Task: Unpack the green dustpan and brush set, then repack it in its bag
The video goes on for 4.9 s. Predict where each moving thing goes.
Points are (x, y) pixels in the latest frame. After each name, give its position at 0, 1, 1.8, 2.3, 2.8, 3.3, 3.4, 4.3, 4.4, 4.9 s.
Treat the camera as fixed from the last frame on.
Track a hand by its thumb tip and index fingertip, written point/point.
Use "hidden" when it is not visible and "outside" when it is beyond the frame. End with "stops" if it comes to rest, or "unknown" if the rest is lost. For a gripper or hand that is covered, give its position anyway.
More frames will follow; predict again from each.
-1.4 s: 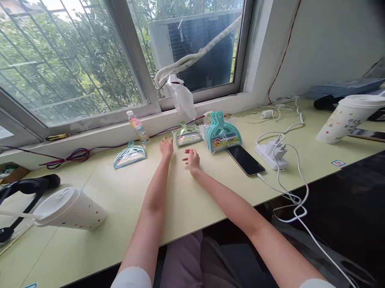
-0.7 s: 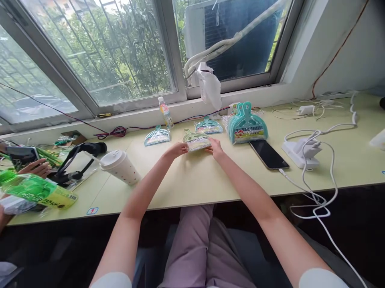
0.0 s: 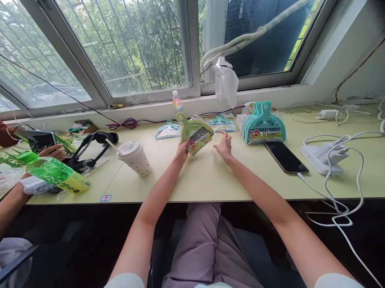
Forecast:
green dustpan: (195, 134) (200, 136) (201, 149) (206, 134) (196, 141) (210, 145) (209, 145) (197, 153) (197, 154) (217, 161)
small green hand brush: (197, 134) (202, 138) (204, 149) (209, 135) (197, 142) (211, 153) (210, 152) (227, 155) (227, 156) (221, 160)
colorful paper label card: (199, 140) (206, 141) (211, 149) (214, 138) (245, 128) (232, 138) stops
clear plastic bag: (196, 133) (201, 135) (192, 151) (180, 150) (166, 148) stops
left hand: (190, 136)/(188, 133) (186, 132)/(193, 136) (185, 138)/(184, 141) unknown
right hand: (215, 145)/(219, 133) (209, 137)/(213, 137) (210, 146)/(212, 142) (216, 135)/(218, 134) (230, 123)/(220, 133) (204, 141)/(208, 142) (206, 140)/(209, 141) (222, 147)/(228, 145) (222, 148)/(228, 145) (213, 151)/(216, 151)

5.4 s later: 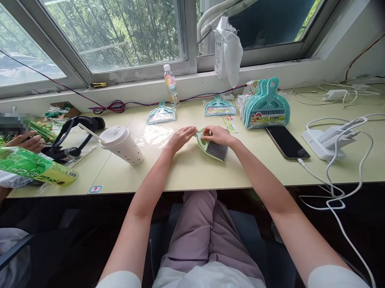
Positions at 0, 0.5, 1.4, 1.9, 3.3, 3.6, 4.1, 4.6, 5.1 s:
green dustpan: (211, 148) (211, 148) (206, 133) (183, 120) (192, 119) (194, 119) (195, 120) (201, 119) (204, 117)
small green hand brush: (214, 147) (214, 147) (209, 139) (186, 122) (195, 119) (196, 120) (197, 121) (203, 120) (206, 119)
colorful paper label card: (230, 125) (230, 125) (230, 125) (207, 128) (200, 125) (201, 126) (202, 126) (207, 123) (211, 122)
clear plastic bag: (156, 136) (156, 136) (156, 136) (156, 136) (156, 136) (156, 136) (156, 136) (156, 136) (164, 118)
left hand: (190, 135)/(199, 132) (189, 134)/(198, 134) (206, 133)/(204, 126) (179, 125)/(176, 121) (193, 129)/(186, 118) (196, 130)/(188, 118) (199, 132)/(190, 119) (182, 125)/(182, 124) (181, 129)/(189, 133)
right hand: (202, 139)/(204, 137) (202, 139)/(204, 137) (208, 122)/(208, 123) (215, 134)/(207, 130) (209, 122)/(214, 117) (204, 126)/(204, 124) (204, 125)/(205, 124) (209, 124)/(209, 123) (212, 122)/(213, 122)

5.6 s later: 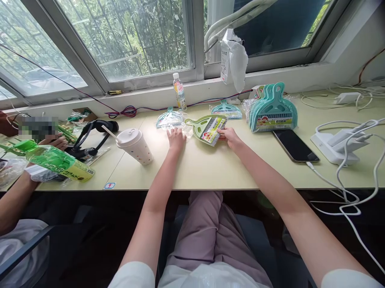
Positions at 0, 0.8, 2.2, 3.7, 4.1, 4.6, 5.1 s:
green dustpan: (207, 130) (200, 127) (203, 122) (207, 121) (208, 118) (205, 121) (204, 117)
small green hand brush: (209, 130) (202, 127) (205, 122) (209, 122) (209, 119) (207, 121) (206, 117)
colorful paper label card: (214, 131) (207, 131) (210, 128) (213, 127) (213, 125) (211, 127) (210, 124)
clear plastic bag: (174, 123) (181, 114) (198, 111) (207, 116) (208, 114) (207, 116) (206, 112)
left hand: (185, 136)/(185, 132) (183, 126)/(183, 121) (198, 131)/(202, 132) (207, 133)/(207, 129) (205, 129)/(205, 126) (205, 132)/(203, 127) (203, 131)/(199, 126)

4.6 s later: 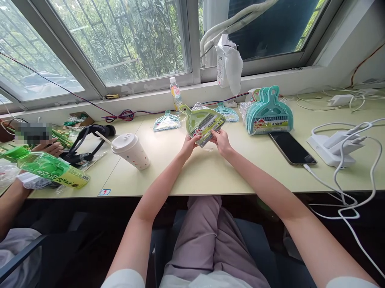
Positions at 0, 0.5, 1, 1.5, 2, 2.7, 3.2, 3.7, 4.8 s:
green dustpan: (202, 125) (201, 121) (203, 117) (203, 120) (204, 120) (204, 124) (190, 126) (200, 132) (201, 131)
small green hand brush: (204, 125) (202, 121) (205, 117) (205, 120) (205, 120) (206, 125) (192, 127) (201, 132) (202, 131)
colorful paper label card: (208, 130) (206, 128) (207, 124) (208, 126) (209, 127) (209, 130) (195, 130) (202, 136) (204, 135)
clear plastic bag: (202, 121) (201, 118) (204, 113) (204, 117) (205, 118) (205, 122) (191, 125) (201, 132) (202, 131)
left hand: (201, 136)/(200, 131) (200, 135)/(196, 130) (206, 137)/(211, 138) (202, 135)/(200, 130) (203, 136)/(199, 130) (203, 138)/(199, 130) (186, 135)/(187, 130) (192, 141)/(196, 137) (194, 141)/(199, 137)
right hand: (210, 130)/(210, 129) (208, 130)/(209, 128) (208, 128)/(212, 124) (209, 128)/(212, 126) (209, 128)/(211, 127) (209, 131)/(210, 131) (216, 134)/(213, 120) (213, 130)/(214, 132) (214, 130)/(214, 129)

